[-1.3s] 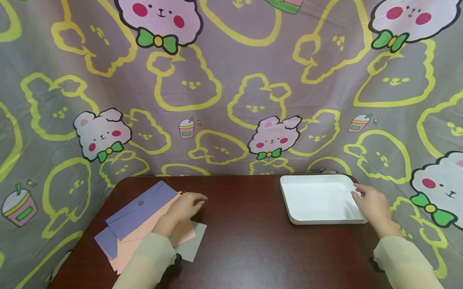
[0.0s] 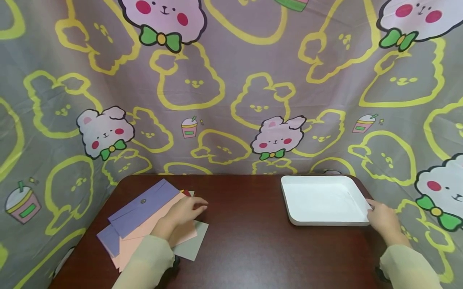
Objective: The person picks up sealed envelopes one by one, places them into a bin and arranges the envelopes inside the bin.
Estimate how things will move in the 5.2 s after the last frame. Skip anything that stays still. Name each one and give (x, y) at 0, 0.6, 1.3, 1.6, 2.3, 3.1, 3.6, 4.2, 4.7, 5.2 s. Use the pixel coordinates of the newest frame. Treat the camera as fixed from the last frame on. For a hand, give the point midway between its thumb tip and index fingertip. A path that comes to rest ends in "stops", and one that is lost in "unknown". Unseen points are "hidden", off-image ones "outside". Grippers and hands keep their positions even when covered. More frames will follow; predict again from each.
white rectangular tray: (326, 201) (313, 200) (295, 202) (287, 202) (272, 202) (262, 204) stops
left hand: (206, 207) (207, 207) (210, 209) (215, 210) (226, 212) (223, 214) (219, 212) (195, 203) (174, 214) (162, 223)
right hand: (372, 207) (358, 205) (337, 204) (329, 206) (313, 208) (303, 211) stops

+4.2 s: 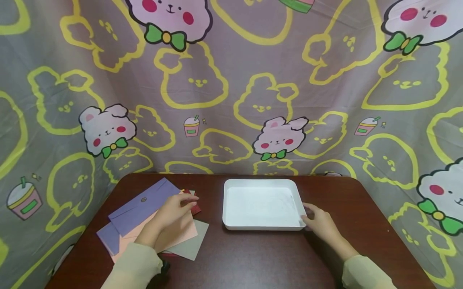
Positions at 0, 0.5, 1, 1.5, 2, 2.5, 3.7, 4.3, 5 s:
pink envelope with gold seal: (156, 237) (156, 237) (156, 237) (157, 236) (158, 237) (159, 237) (161, 236) (170, 238) (173, 231)
left hand: (196, 202) (174, 213) (163, 222) (157, 229) (158, 229) (157, 232) (156, 219) (159, 226) (155, 218)

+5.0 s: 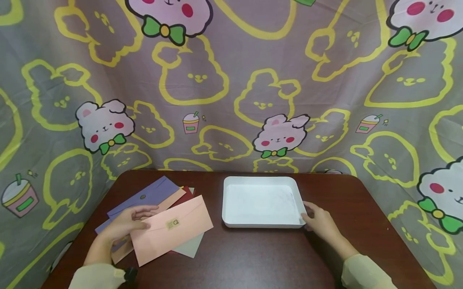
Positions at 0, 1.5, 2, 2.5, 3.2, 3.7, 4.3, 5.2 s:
pink envelope with gold seal: (172, 230) (185, 203) (209, 197) (235, 197) (257, 199) (262, 202) stops
left hand: (154, 216) (157, 195) (185, 186) (213, 184) (238, 184) (244, 187) (240, 191) (236, 194)
right hand: (303, 211) (302, 211) (302, 211) (302, 207) (301, 201) stops

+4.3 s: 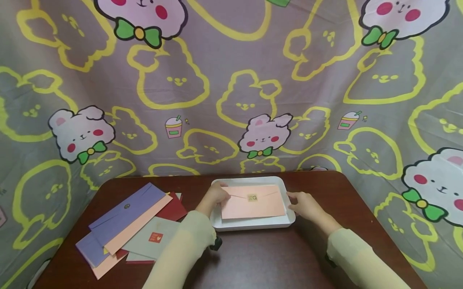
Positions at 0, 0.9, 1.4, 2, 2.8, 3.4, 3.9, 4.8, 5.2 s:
left hand: (228, 193) (224, 196) (223, 198) (222, 198) (205, 180) (183, 174) (144, 181) (115, 210) (119, 214)

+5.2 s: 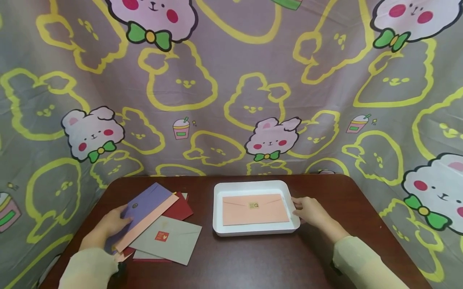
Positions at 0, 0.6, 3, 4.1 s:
purple envelope with round seal: (137, 211) (143, 214) hidden (155, 212)

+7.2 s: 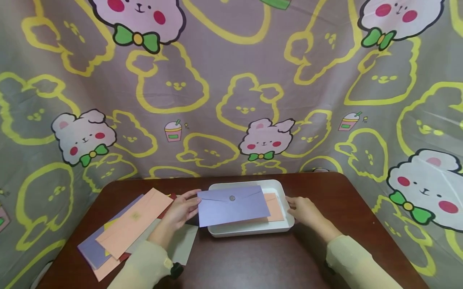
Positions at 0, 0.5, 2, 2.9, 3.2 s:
purple envelope with round seal: (233, 206) (245, 203) (252, 209) stops
left hand: (200, 195) (213, 192) (222, 200) (221, 204) (222, 204)

